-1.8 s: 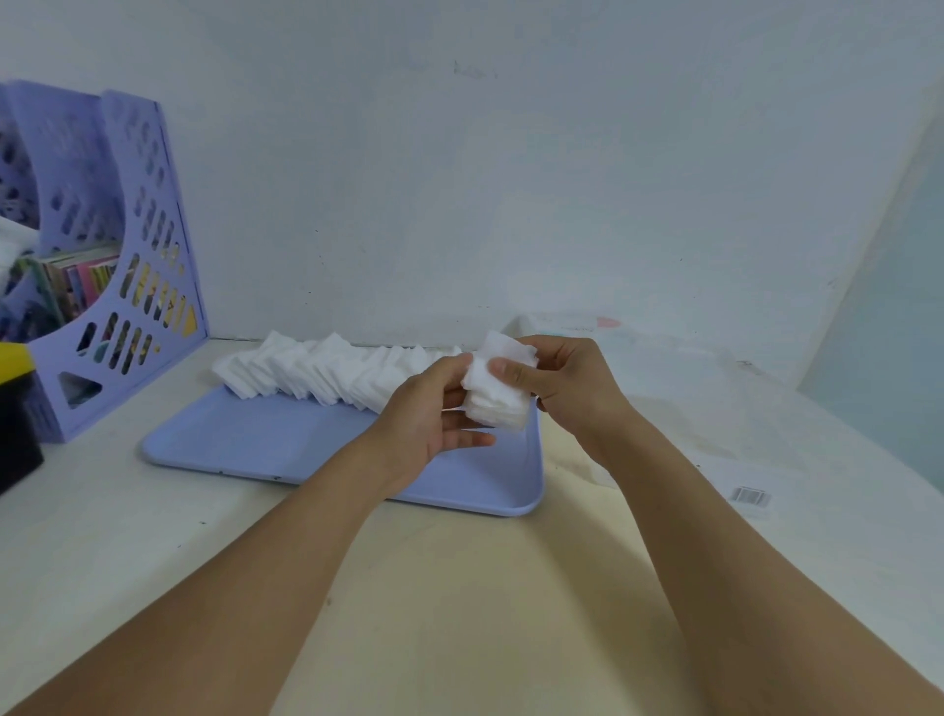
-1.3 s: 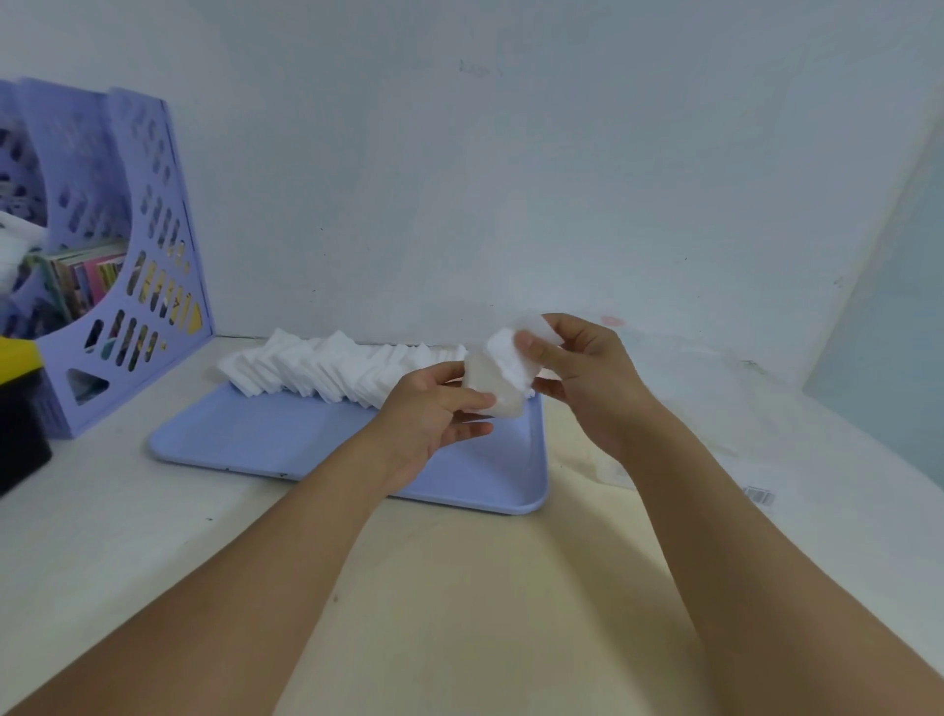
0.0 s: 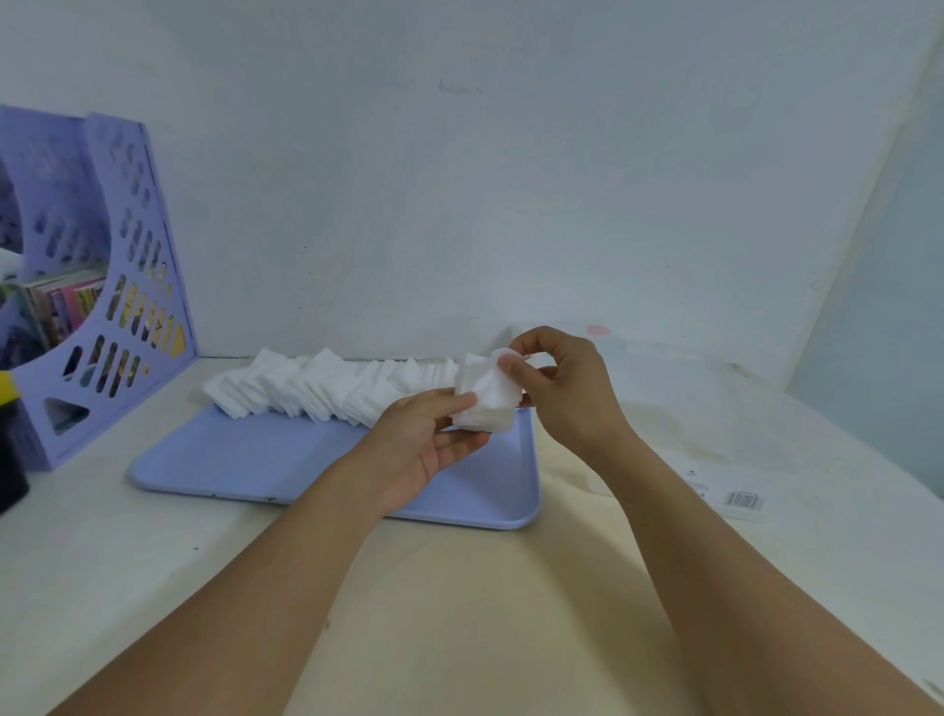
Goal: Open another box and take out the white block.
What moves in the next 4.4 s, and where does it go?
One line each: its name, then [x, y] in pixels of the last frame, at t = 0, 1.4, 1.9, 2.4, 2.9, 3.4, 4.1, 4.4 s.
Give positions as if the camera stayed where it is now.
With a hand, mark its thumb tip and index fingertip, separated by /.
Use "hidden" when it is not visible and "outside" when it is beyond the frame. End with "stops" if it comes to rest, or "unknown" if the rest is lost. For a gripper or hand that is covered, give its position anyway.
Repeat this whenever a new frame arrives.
stack of white cotton pads: [488, 391] [476, 406] [463, 395] [423, 409] [415, 414] [557, 353] [702, 418] [693, 435]
left hand: [475, 398]/[483, 393] [475, 398]/[488, 379] [459, 393]/[467, 374] [402, 376]/[439, 381] [374, 377]/[417, 375] [530, 404]/[510, 358] [647, 473]/[625, 472] [640, 473]/[624, 471]
right hand: [509, 356]/[511, 366] [464, 332]/[475, 351] [456, 367]/[475, 346] [408, 420]/[426, 360] [410, 394]/[414, 354] [550, 344]/[564, 335] [680, 414]/[729, 403] [662, 435]/[698, 402]

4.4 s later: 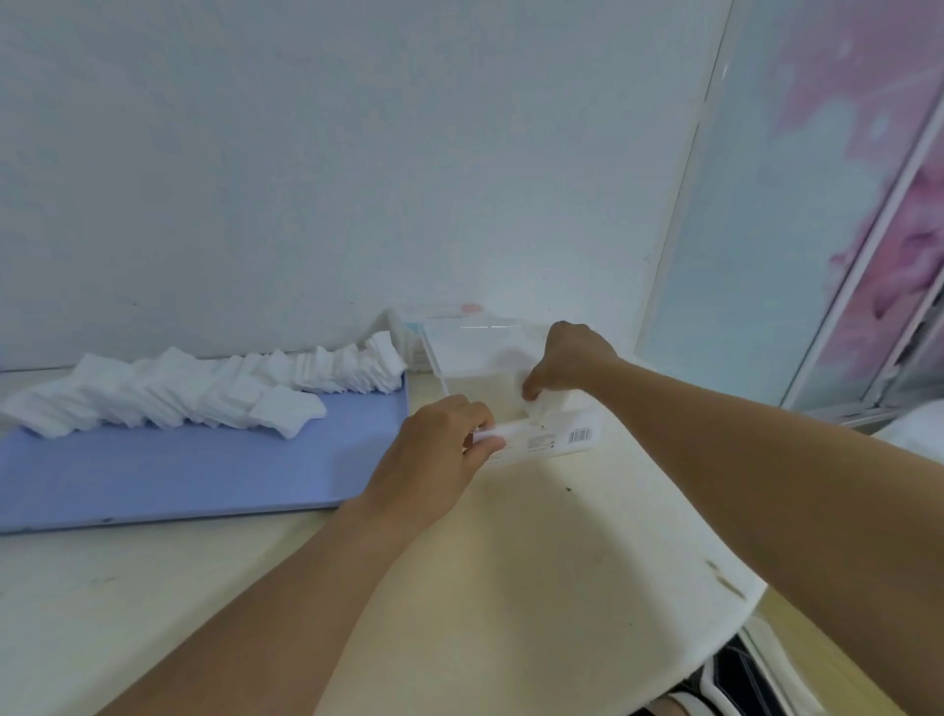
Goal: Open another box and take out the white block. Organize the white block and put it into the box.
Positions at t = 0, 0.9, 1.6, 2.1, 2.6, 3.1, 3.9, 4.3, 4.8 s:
stack of white cotton pads: [276, 407] [276, 407] [236, 399] [273, 367] [342, 372] [320, 379] [329, 372] [328, 394] [326, 410]
left hand: [500, 435]/[487, 436] [373, 355]/[374, 333] [227, 411]/[224, 380] [231, 391]/[212, 339] [335, 400]/[337, 373] [278, 370]/[300, 357] [298, 380]/[324, 361] [280, 365]/[323, 373] [302, 367]/[334, 376]
right hand: [524, 399]/[552, 366] [402, 287]/[415, 262] [249, 426]/[273, 401] [273, 367]/[279, 377] [342, 359]/[332, 351] [318, 387]/[313, 386] [326, 382]/[321, 378] [330, 406]/[318, 395] [331, 423]/[322, 409]

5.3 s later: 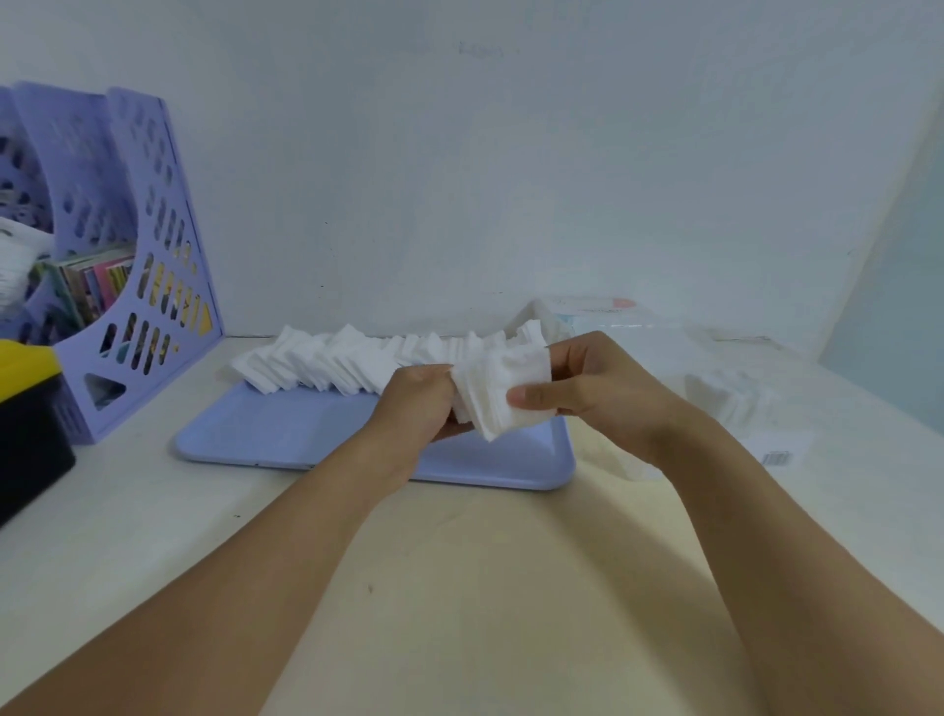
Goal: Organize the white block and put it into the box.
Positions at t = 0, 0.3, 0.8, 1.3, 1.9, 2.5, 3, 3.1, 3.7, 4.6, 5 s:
stack of white cotton pads: [503, 388] [514, 388] [516, 388] [515, 378] [513, 390] [509, 379] [505, 381] [505, 384] [504, 372] [710, 412] [703, 420]
left hand: [460, 390]/[482, 381] [472, 382]/[501, 378] [497, 369]/[513, 376] [477, 364]/[502, 372] [485, 355]/[510, 375] [476, 361]/[495, 378] [473, 368]/[502, 380] [472, 373]/[500, 382] [523, 371]/[535, 377] [684, 447]/[640, 458] [678, 444]/[627, 458]
right hand: [517, 400]/[500, 381] [523, 399]/[508, 387] [522, 394]/[505, 385] [521, 386]/[508, 380] [517, 396]/[505, 391] [517, 373]/[524, 337] [509, 382]/[514, 365] [510, 388]/[514, 365] [493, 328]/[512, 301] [660, 411]/[705, 379] [649, 421]/[683, 347]

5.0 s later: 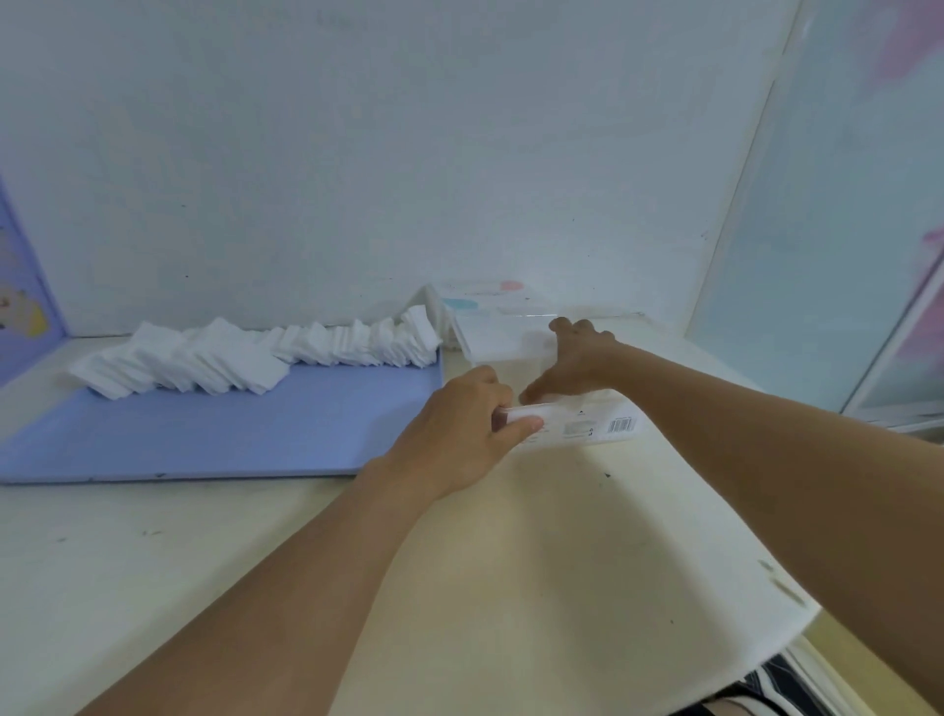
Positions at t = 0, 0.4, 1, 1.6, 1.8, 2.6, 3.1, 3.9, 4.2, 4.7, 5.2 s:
stack of white cotton pads: [568, 393] hidden hidden hidden hidden [551, 375] stops
stack of white cotton pads: [232, 359] [232, 359] [232, 359] [216, 350] [242, 360] [378, 327] [365, 333] [372, 335] [373, 341] [380, 327] [369, 361]
fanned bunch of white cotton pads: [134, 363] [134, 363] [134, 363] [150, 353] [191, 374] [297, 391] [275, 391] [229, 392] stops
left hand: [538, 417]/[493, 434] [522, 388]/[508, 381] [153, 382]/[68, 350] [168, 378]/[139, 353] [197, 348]/[170, 361] [275, 361]/[249, 358] [333, 373]/[338, 340] [334, 376]/[350, 356] [327, 353]/[348, 351] [327, 374]/[345, 358] [331, 356]/[349, 359]
right hand: [525, 398]/[557, 326] [508, 350]/[532, 290] [183, 407]/[250, 346] [214, 372]/[239, 356] [258, 370]/[265, 366] [376, 340]/[390, 335] [369, 323]/[365, 316] [370, 340]/[363, 329] [370, 350]/[362, 326] [393, 309]/[387, 300] [366, 371]/[361, 353]

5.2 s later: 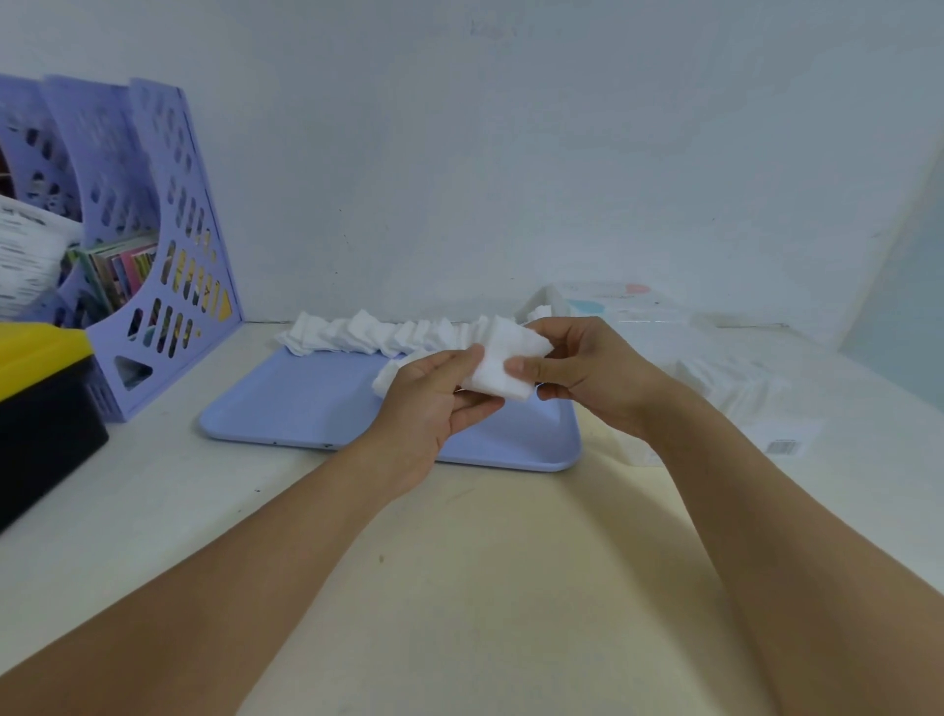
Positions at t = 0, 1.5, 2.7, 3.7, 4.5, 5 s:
stack of white cotton pads: [504, 357] [501, 354] [508, 356] [505, 337] [488, 355] [487, 354]
right hand: [509, 366]/[503, 349] [508, 363]/[501, 320] [519, 343]/[515, 331] [532, 314]/[520, 303] [495, 329]/[501, 303] [499, 325]/[498, 306]

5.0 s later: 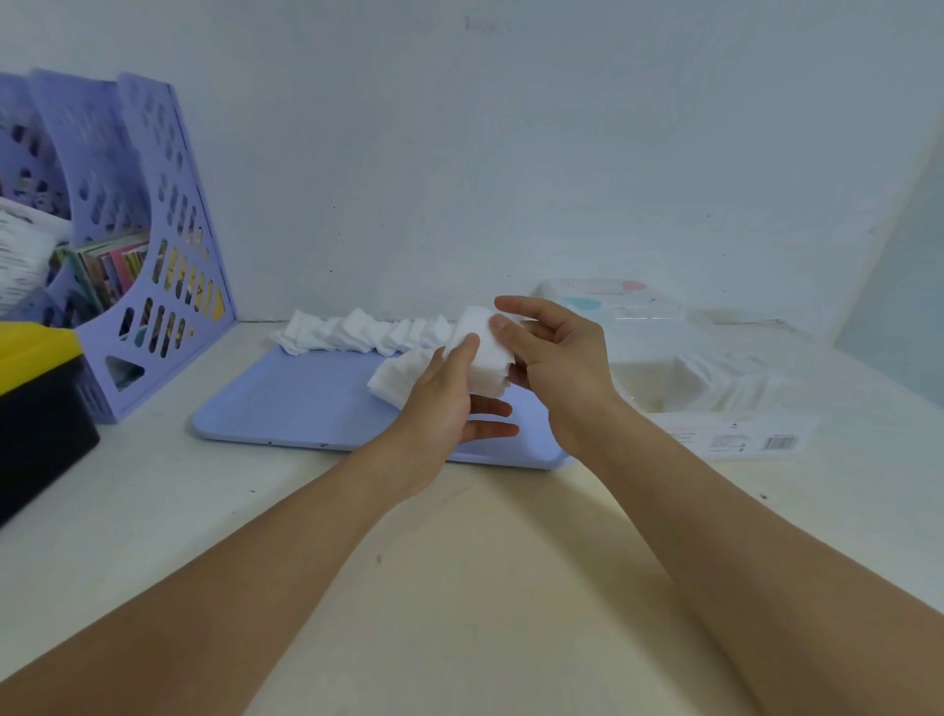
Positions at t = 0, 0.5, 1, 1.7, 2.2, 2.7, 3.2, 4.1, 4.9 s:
stack of white cotton pads: [484, 351] [480, 349] [480, 362] [479, 361] [480, 362] [481, 383] [558, 324] [680, 401] [670, 376]
left hand: [475, 339]/[495, 353] [477, 359]/[516, 351] [482, 314]/[523, 339] [467, 313]/[512, 332] [462, 317]/[512, 329] [508, 422]/[528, 376] [537, 342]/[538, 300] [683, 410]/[646, 419] [461, 319]/[430, 302]
right hand: [496, 323]/[495, 303] [445, 374]/[473, 280] [454, 414]/[458, 302] [459, 404]/[462, 290] [460, 406]/[463, 296] [515, 380]/[463, 319] [551, 317]/[522, 268] [647, 391]/[674, 371] [503, 316]/[512, 335]

